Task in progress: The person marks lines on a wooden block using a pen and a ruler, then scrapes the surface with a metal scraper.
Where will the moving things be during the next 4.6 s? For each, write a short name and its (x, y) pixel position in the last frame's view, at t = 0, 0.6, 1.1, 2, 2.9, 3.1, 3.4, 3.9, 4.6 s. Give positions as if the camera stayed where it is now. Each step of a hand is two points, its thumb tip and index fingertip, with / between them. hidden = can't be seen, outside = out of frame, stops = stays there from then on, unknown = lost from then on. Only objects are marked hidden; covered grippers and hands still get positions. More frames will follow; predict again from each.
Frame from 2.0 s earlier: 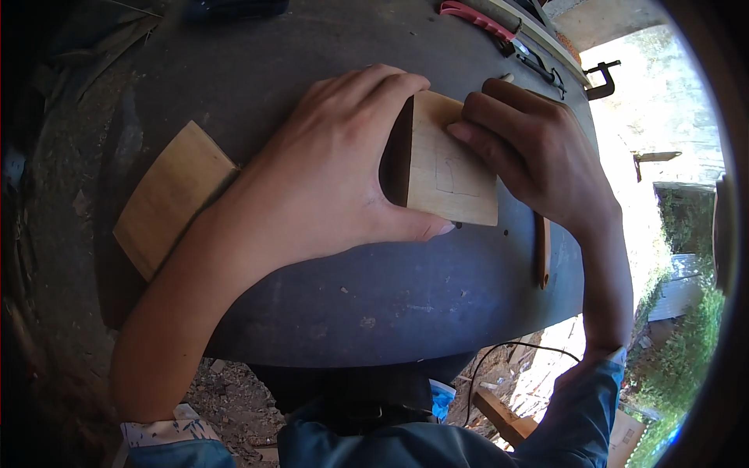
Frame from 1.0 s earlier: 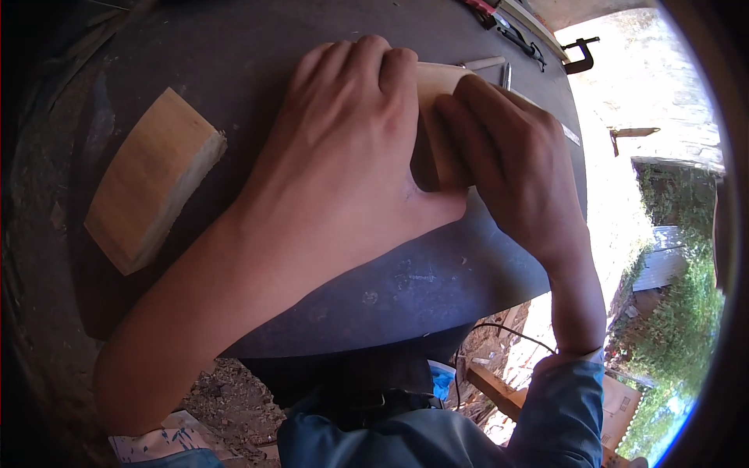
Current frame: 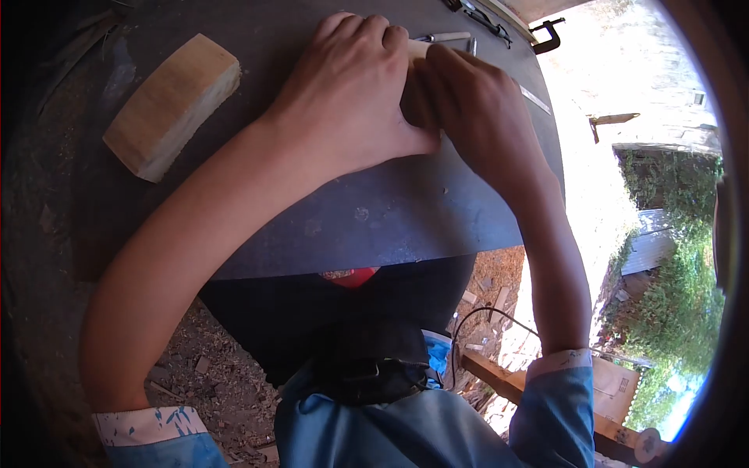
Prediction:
square wooden block with pen marks: (426, 91) (428, 94) (425, 87) (432, 91) (429, 89) (439, 88) (444, 93) stops
left hand: (409, 127)/(404, 44) (412, 127)/(396, 45) (413, 126)/(404, 37) (413, 129)/(417, 39) (401, 129)/(422, 36) (403, 130)/(428, 37) (402, 134)/(432, 41) stops
right hand: (418, 74)/(436, 74) (414, 61)/(432, 62) (420, 69)/(432, 64) (432, 94)/(432, 80) (432, 79)/(433, 60) (461, 89)/(467, 82) (463, 76)/(473, 75) (470, 131)/(474, 110) (465, 86)/(469, 77)

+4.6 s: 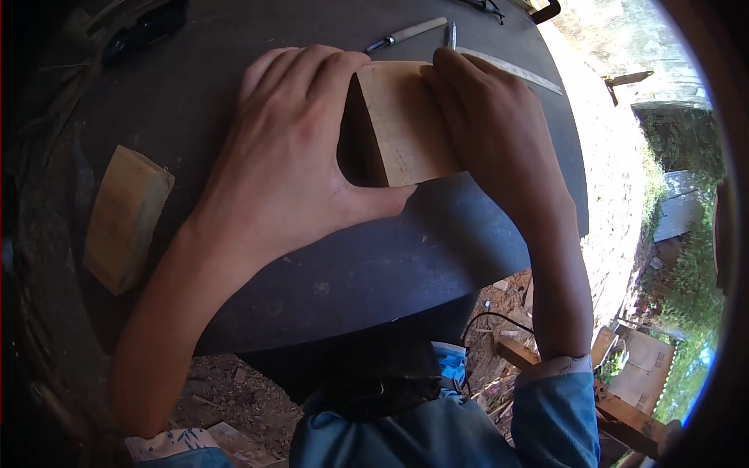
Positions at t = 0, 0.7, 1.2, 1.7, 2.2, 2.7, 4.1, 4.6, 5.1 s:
square wooden block with pen marks: (410, 123) (399, 114) (401, 112) (410, 116) (410, 119) (415, 122) (410, 121) (431, 128) (435, 128)
small dark scraper piece: hidden hidden hidden hidden hidden (469, 126) (424, 95) (444, 116) (463, 117)
left hand: (369, 179)/(375, 61) (376, 170)/(362, 54) (380, 166)/(364, 56) (378, 178)/(370, 56) (383, 179)/(372, 59) (379, 178)/(373, 61) (424, 201)/(406, 36) (447, 188)/(422, 59) (430, 184)/(442, 56)
right hand: (437, 99)/(441, 87) (437, 114)/(445, 102) (447, 127)/(444, 105) (427, 69)/(418, 46) (453, 166)/(455, 150) (476, 144)/(484, 139) (438, 119)/(446, 109) (458, 144)/(462, 135) (471, 146)/(472, 132)

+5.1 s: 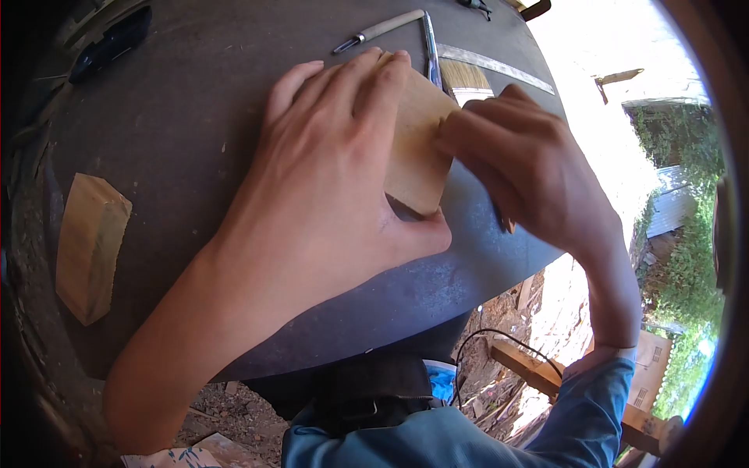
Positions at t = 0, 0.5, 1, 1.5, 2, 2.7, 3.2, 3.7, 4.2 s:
square wooden block with pen marks: (407, 138) (399, 125) (357, 116) (356, 104) (359, 126) (379, 153) (384, 158) (393, 144) (376, 127)
small dark scraper piece: (441, 124) (427, 116) (401, 105) hidden hidden hidden hidden hidden hidden
left hand: (405, 202)/(413, 52) (398, 198)/(405, 45) (344, 185)/(316, 54) (353, 158)/(325, 46) (351, 171)/(327, 73) (391, 183)/(346, 24) (420, 215)/(386, 19) (398, 182)/(383, 20) (380, 166)/outside
right hand: (451, 158)/(452, 142) (438, 150)/(438, 129) (420, 115)/(431, 107) (398, 86)/(404, 75) (365, 94)/(367, 78) (407, 150)/(408, 135) (422, 144)/(416, 132) (401, 100)/(397, 83) (390, 97)/(393, 82)

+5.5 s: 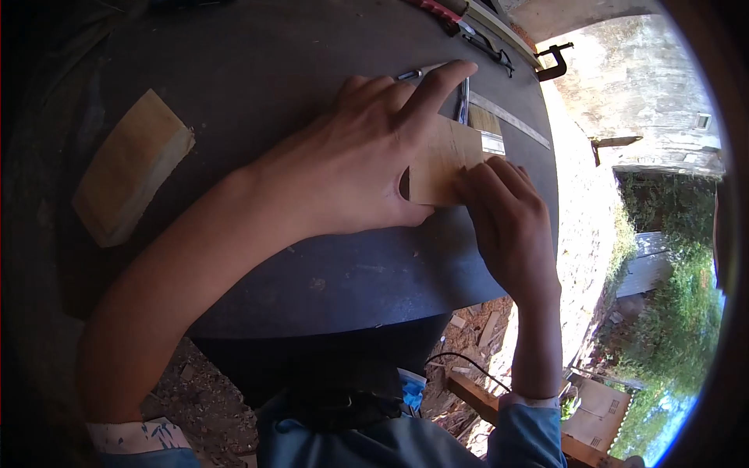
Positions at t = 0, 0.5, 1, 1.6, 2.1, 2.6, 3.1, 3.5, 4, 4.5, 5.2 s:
square wooden block with pen marks: (440, 160) (440, 161) (436, 170) (442, 175) (455, 166) (463, 166) (458, 167) (459, 167) (455, 166) (439, 182) (471, 214)
left hand: (417, 192)/(466, 63) (422, 199)/(481, 64) (432, 190)/(491, 72) (444, 190)/(501, 65) (450, 196)/(493, 71) (451, 212)/(486, 82) (441, 223)/(471, 101) (450, 206)/(476, 82) (449, 210)/(471, 79) (459, 190)/(485, 59) (435, 321)/(466, 149)
right hand: (460, 184)/(462, 168) (452, 169)/(458, 155) (442, 170)/(450, 157) (443, 172)/(455, 154) (461, 154)/(467, 134) (479, 149)/(487, 133) (469, 157)/(475, 137) (473, 150)/(482, 133) (443, 187)/(458, 171) (435, 179)/(441, 155) (534, 183)/(533, 188)

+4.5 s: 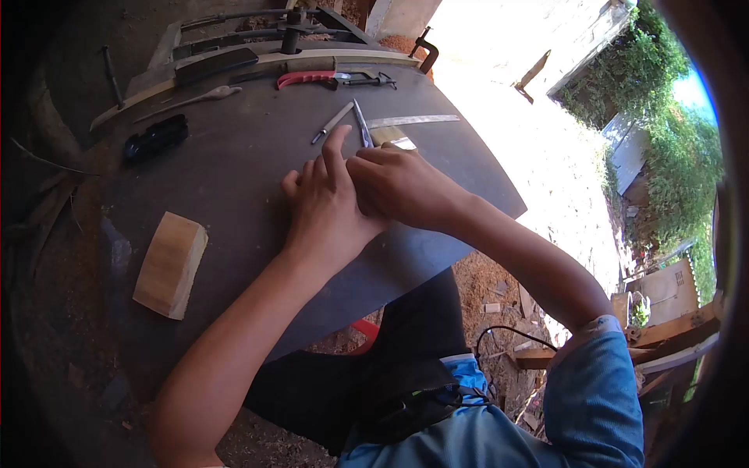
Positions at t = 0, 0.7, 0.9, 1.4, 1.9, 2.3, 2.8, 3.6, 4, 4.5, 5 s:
square wooden block with pen marks: (367, 194) (399, 201) (399, 201) (394, 208) (387, 216) (378, 213) (390, 213) (386, 213) (388, 213) (391, 217) (396, 220)
small dark scraper piece: hidden hidden hidden hidden (411, 187) (405, 198) (399, 207) (402, 212) hidden hidden hidden
left hand: (381, 192)/(341, 108) (409, 276)/(355, 165) (382, 256)/(384, 158) (389, 263)/(403, 154) (394, 251)/(379, 177) (391, 241)/(364, 177) (388, 241)/(365, 180) (386, 240)/(365, 177) (392, 243)/(369, 182) (400, 248)/(376, 187) (399, 244)/(371, 191)
right hand: (360, 193)/(355, 177) (427, 154)/(433, 158) (440, 165)/(443, 170) (439, 172)/(439, 175) (419, 194)/(427, 190) (413, 212)/(418, 206) (399, 216)/(403, 207) (404, 220)/(406, 212) (383, 180)/(385, 173) (396, 186)/(398, 179) (402, 202)/(396, 183)

